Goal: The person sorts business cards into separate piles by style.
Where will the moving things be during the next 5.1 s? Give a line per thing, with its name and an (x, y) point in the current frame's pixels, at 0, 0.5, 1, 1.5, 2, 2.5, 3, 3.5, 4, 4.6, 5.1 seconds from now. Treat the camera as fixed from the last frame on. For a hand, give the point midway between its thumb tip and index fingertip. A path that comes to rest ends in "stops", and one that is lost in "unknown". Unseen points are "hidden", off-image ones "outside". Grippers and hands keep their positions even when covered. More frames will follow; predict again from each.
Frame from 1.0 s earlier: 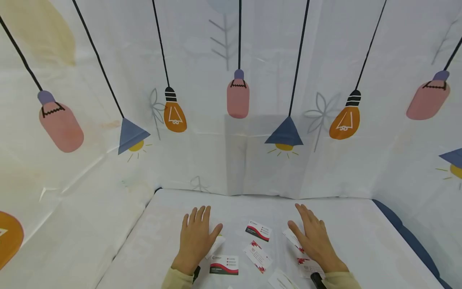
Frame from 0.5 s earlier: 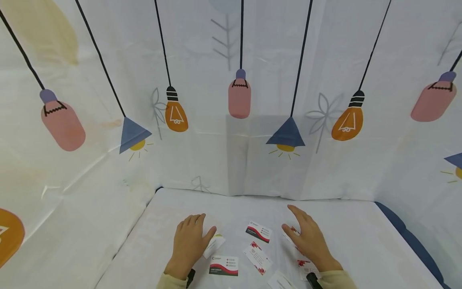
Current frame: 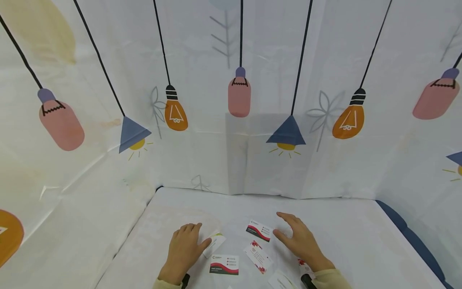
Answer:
white business card with yellow-green curve: (214, 244) (214, 244) (214, 244) (214, 244) (214, 244) (214, 244) (212, 242) (212, 242) (213, 241) (214, 238) (216, 234)
left hand: (205, 237) (202, 243) (204, 250) (204, 252) (203, 253) (206, 254) (206, 253) (205, 253) (205, 251) (204, 243) (206, 232)
right hand: (278, 226) (263, 228) (244, 232) (233, 235) (226, 235) (218, 238) (216, 239) (217, 239) (217, 238) (219, 239) (222, 232)

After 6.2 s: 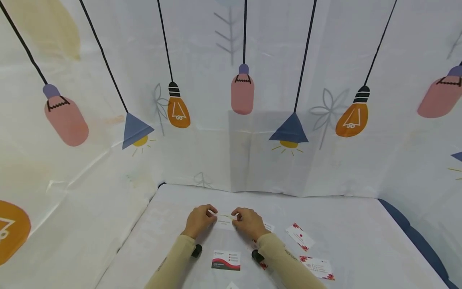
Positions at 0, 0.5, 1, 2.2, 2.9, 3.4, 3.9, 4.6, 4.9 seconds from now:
left hand: (216, 218) (214, 219) (214, 219) (228, 224) (244, 239) (254, 250) (269, 263) (280, 274) (281, 274)
right hand: (233, 221) (233, 222) (234, 221) (247, 234) (260, 255) (280, 269) (292, 283) outside outside

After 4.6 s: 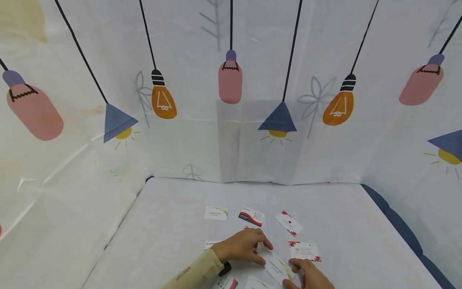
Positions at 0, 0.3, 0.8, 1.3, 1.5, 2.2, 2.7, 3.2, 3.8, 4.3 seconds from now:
white business card with yellow-green curve: (278, 268) (278, 268) (278, 268) (279, 268) (279, 268) (279, 267) (278, 264) (276, 254) (268, 239) (257, 230)
left hand: (270, 261) (272, 261) (273, 263) (272, 264) (272, 264) (271, 261) (272, 255) (269, 246) (260, 232) (249, 223)
right hand: (288, 278) (288, 278) (286, 280) (286, 279) (286, 280) (287, 278) (288, 272) (288, 260) (280, 243) (268, 232)

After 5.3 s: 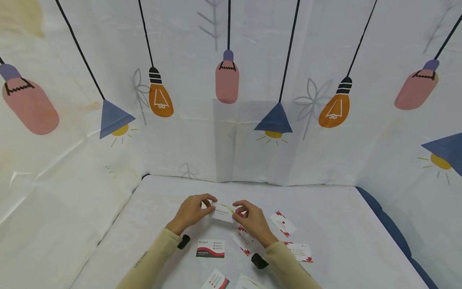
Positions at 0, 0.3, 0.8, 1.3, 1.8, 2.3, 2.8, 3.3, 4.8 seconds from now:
white business card with yellow-green curve: (223, 213) (220, 211) (213, 210) (211, 211) stops
left hand: (215, 208) (212, 206) (205, 206) (203, 207) (203, 208) (202, 211) (202, 209) (201, 210) (226, 245)
right hand: (234, 213) (230, 211) (222, 210) (219, 211) (220, 211) (221, 214) (220, 212) (222, 212) (240, 241)

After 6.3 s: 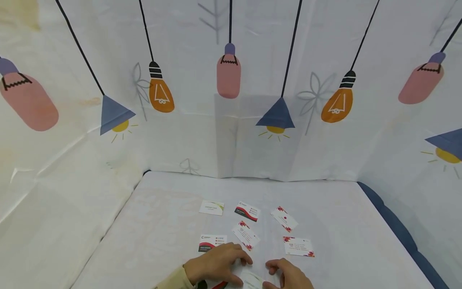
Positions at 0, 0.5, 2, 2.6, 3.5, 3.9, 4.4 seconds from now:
white business card with yellow-green curve: (252, 280) (252, 280) (253, 281) (253, 280) (253, 276) (252, 274) (249, 270)
left hand: (248, 280) (249, 280) (246, 281) (244, 277) (245, 270) (245, 267) (242, 261)
right hand: (266, 281) (264, 282) (267, 287) (267, 285) (267, 280) (266, 276) (262, 271)

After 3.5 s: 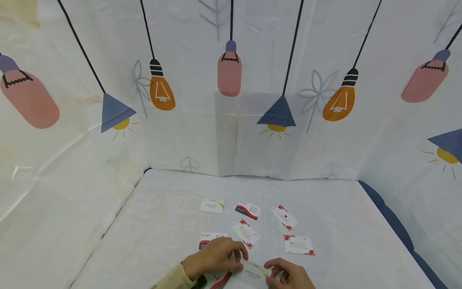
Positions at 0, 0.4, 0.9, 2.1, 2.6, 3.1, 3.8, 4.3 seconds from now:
white business card with yellow-green curve: (253, 275) (252, 272) (249, 268) (234, 250) (228, 236) (220, 225) (215, 211) (212, 204)
left hand: (245, 268) (245, 265) (242, 260) (226, 242) (220, 230) (213, 219) (207, 207) (205, 199)
right hand: (267, 278) (267, 274) (262, 270) (245, 250) (238, 236) (231, 225) (224, 210) (222, 201)

